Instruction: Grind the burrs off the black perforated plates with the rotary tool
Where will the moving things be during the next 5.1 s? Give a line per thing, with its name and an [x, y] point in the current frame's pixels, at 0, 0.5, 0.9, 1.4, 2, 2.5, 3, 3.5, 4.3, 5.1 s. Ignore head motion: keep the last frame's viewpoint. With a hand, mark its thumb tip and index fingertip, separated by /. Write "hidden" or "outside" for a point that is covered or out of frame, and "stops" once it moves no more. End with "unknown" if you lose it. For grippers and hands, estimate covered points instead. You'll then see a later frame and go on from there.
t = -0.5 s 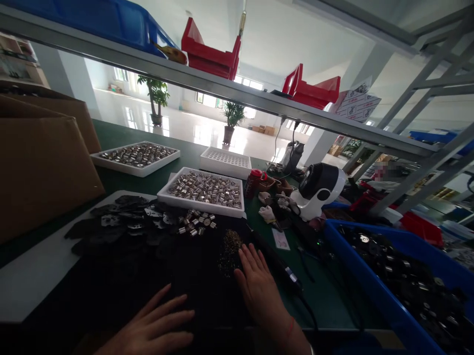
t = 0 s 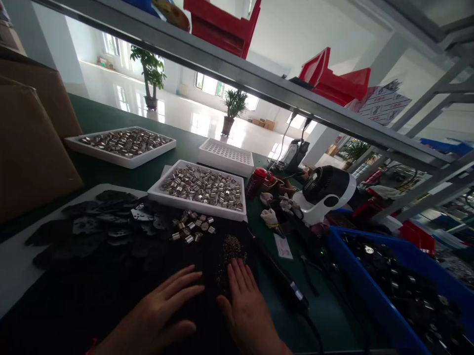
pile of tiny brass screws: [233, 258] [232, 263] [233, 265] [233, 269] stops
left hand: [194, 325]/[207, 291] [192, 325]/[204, 286] [194, 328]/[206, 287] [191, 329]/[205, 288] [181, 327]/[195, 291] [180, 326]/[196, 292] [193, 324]/[204, 291] [192, 319]/[204, 290] [186, 314]/[204, 293] [187, 313]/[204, 294]
right hand: [217, 295]/[227, 267] [221, 317]/[235, 277] outside/[223, 300] [234, 328]/[241, 286] outside/[227, 316] [274, 306]/[267, 299] [270, 302]/[261, 301] [268, 302]/[262, 310] [245, 309]/[227, 304] [239, 318]/[222, 312]

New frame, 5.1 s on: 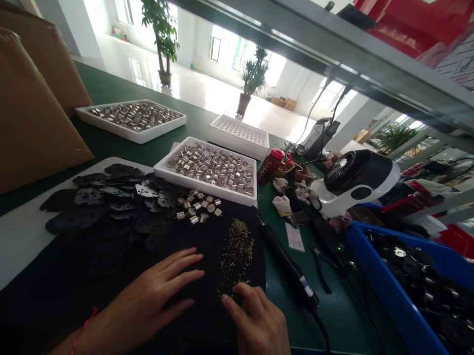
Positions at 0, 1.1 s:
right hand: [240, 305]/[223, 297] [249, 273]/[230, 258]

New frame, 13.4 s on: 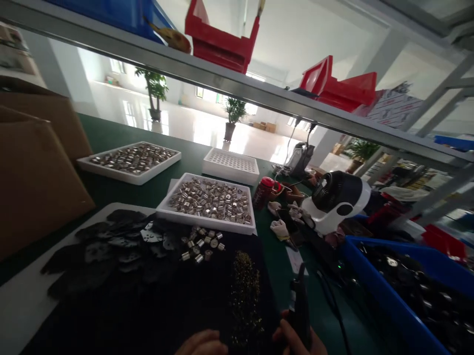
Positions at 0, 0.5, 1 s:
small silver metal cylinder: hidden [202, 244] outside

